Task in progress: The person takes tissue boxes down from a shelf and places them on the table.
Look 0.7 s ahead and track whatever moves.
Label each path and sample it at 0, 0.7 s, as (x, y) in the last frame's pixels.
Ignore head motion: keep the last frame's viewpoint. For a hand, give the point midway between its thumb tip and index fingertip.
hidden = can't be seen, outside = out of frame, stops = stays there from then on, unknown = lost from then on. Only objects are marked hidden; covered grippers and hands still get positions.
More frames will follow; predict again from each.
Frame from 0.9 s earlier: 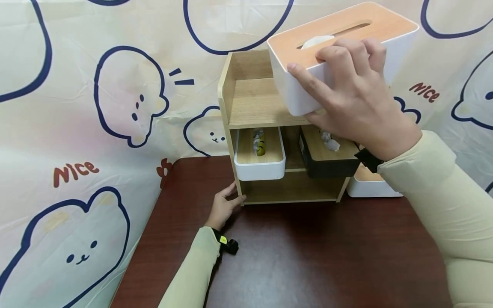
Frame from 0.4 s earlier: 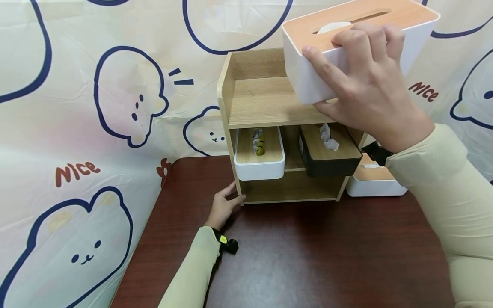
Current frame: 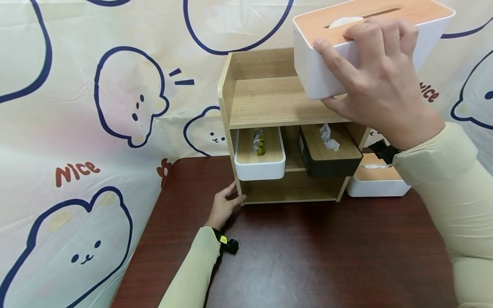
white tissue box with wooden lid: (368, 42) (398, 37)
right hand: (316, 67) (345, 62)

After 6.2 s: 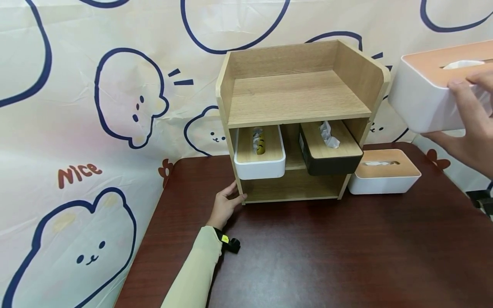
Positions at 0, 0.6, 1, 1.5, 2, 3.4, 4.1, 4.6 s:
white tissue box with wooden lid: (448, 85) (445, 105) (446, 114) (443, 126) (441, 136) (438, 162) (432, 173) (426, 182)
right hand: (436, 103) (430, 126) (428, 135) (428, 147) (426, 158) (421, 183) (412, 197) (406, 208)

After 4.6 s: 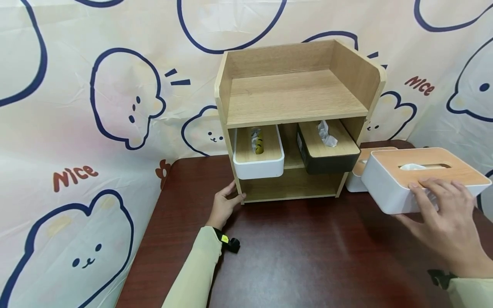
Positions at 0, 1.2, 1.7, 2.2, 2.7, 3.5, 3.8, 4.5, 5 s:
white tissue box with wooden lid: (422, 179) (410, 194) (405, 194) (401, 197) (397, 198) (396, 202) (394, 203) (393, 206) (390, 208)
right hand: (403, 204) (391, 218) (385, 218) (382, 222) (380, 220) (379, 223) (378, 223) (375, 225) (371, 227)

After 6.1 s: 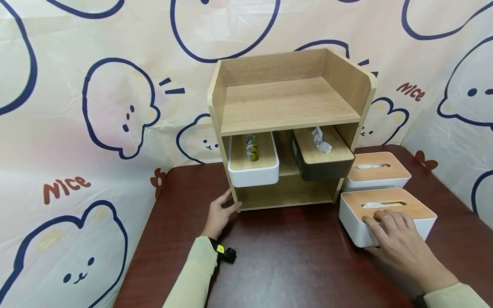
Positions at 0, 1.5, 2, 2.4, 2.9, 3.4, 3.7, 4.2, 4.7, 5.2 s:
right hand: (361, 234) (360, 237) (356, 234) (357, 235) (357, 235) (356, 235) (354, 236) (352, 233) (352, 226) (355, 196)

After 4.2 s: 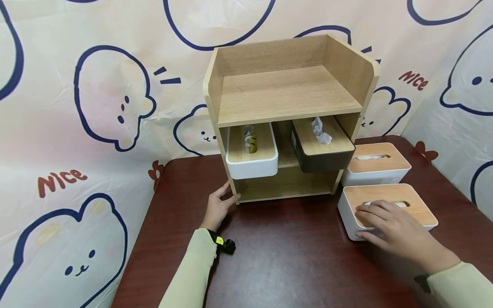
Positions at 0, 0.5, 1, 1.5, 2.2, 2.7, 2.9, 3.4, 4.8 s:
left hand: (231, 186) (231, 186) (231, 186) (231, 186) (232, 186) (231, 186) (231, 186) (232, 187) (246, 196)
right hand: (351, 224) (351, 217) (355, 188) (354, 147) (359, 114) (349, 129) (344, 136) (338, 148) (337, 149)

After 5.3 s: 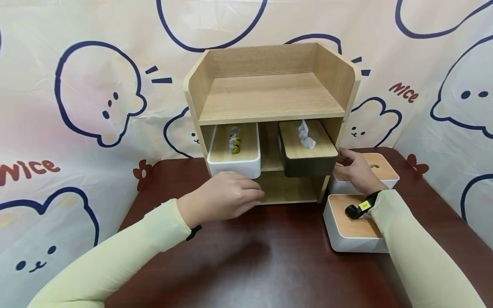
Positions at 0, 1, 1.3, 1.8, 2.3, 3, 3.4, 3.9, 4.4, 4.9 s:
left hand: (256, 199) (305, 181) (324, 178) (340, 162) (336, 162) (329, 160) (337, 152) (331, 153) (328, 156) (328, 156)

